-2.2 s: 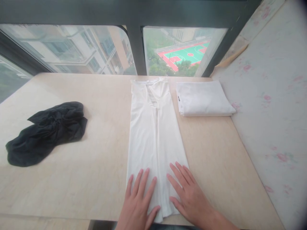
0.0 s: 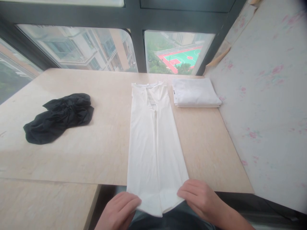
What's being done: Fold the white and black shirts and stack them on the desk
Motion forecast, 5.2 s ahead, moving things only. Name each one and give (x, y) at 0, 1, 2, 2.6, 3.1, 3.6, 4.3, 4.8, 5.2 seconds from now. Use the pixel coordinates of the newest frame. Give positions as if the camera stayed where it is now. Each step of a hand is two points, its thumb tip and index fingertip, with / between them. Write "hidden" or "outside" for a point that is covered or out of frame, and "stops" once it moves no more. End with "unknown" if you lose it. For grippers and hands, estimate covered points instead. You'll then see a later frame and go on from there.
white shirt: (154, 136) (154, 123) (152, 120) (153, 120) (151, 128) (158, 158) (155, 133) stops
left hand: (132, 206)/(141, 205) (135, 115)/(134, 111) (136, 153)/(141, 147) (132, 149)/(137, 146) (130, 161)/(133, 160) (120, 188)/(127, 185) (131, 116)/(132, 114) (132, 141)/(128, 136) (132, 146)/(133, 147)
right hand: (188, 196)/(179, 200) (172, 113)/(171, 108) (177, 140)/(171, 138) (174, 151)/(170, 145) (183, 153)/(177, 153) (206, 177)/(199, 175) (171, 109)/(169, 107) (183, 132)/(182, 126) (183, 138)/(180, 141)

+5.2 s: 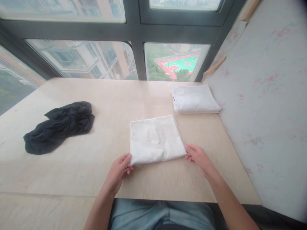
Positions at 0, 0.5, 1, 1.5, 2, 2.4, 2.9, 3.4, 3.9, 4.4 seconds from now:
white shirt: (155, 140) (157, 143) (187, 130) (205, 74) (195, 93) (195, 95) stops
left hand: (133, 155)/(134, 156) (138, 156)/(139, 155) (158, 119)/(158, 123) (184, 84)/(180, 86) (181, 100)/(179, 102) (181, 102)/(177, 97) (180, 117)/(179, 107) (161, 159)/(163, 146) (159, 163)/(163, 150) (160, 164)/(162, 151)
right hand: (184, 146)/(181, 149) (183, 147)/(181, 151) (223, 112)/(224, 116) (233, 75)/(233, 76) (220, 100)/(218, 99) (216, 99)/(215, 95) (210, 111)/(216, 104) (166, 151)/(163, 141) (163, 155)/(161, 144) (164, 155)/(162, 145)

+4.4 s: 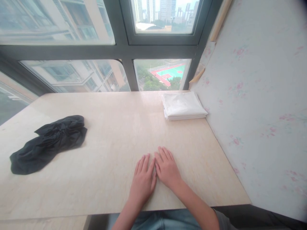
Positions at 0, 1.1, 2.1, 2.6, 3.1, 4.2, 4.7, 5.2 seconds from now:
right hand: (157, 163)/(154, 153) (158, 163)/(155, 154) (160, 163)/(157, 155) (159, 164)/(157, 156) (159, 164)/(156, 159) (159, 163)/(156, 156) stops

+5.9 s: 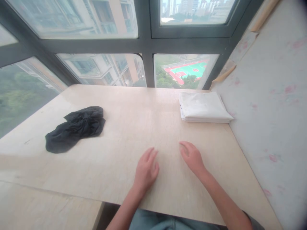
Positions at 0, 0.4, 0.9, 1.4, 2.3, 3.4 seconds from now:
black sleeveless shirt: (77, 128) (89, 132) (162, 155) (164, 164) (170, 177) (158, 174)
left hand: (150, 157)/(151, 147) (117, 134)/(113, 132) (137, 152)/(135, 145) (161, 169)/(158, 157) (145, 161)/(150, 148) (169, 139)/(175, 135)
right hand: (183, 149)/(179, 144) (182, 149)/(178, 146) (176, 143)/(175, 138) (169, 152)/(164, 139) (205, 123)/(202, 121) (198, 196)/(191, 187)

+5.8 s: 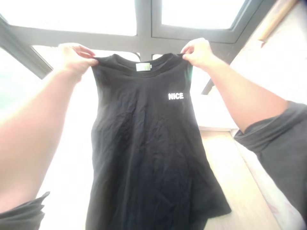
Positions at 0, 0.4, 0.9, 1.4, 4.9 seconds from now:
black sleeveless shirt: (146, 147) (149, 145) (149, 145) (151, 144) (138, 154)
left hand: (93, 56)/(88, 61) (118, 97)/(113, 95) (98, 222)/(97, 204) (88, 219)/(93, 205) outside/(73, 214)
right hand: (185, 50)/(188, 55) (175, 87)/(173, 79) (213, 179)/(210, 166) (218, 181)/(212, 173) (207, 195)/(201, 185)

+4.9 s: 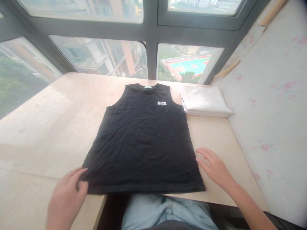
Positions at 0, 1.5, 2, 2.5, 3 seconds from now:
left hand: (93, 174)/(97, 165) (183, 172)/(184, 163) (212, 169)/(205, 159) (199, 166)/(201, 164) (188, 164)/(192, 161)
right hand: (198, 159)/(194, 154) (161, 107)/(162, 101) (169, 93)/(172, 93) (172, 101)/(175, 100) (173, 103)/(175, 103)

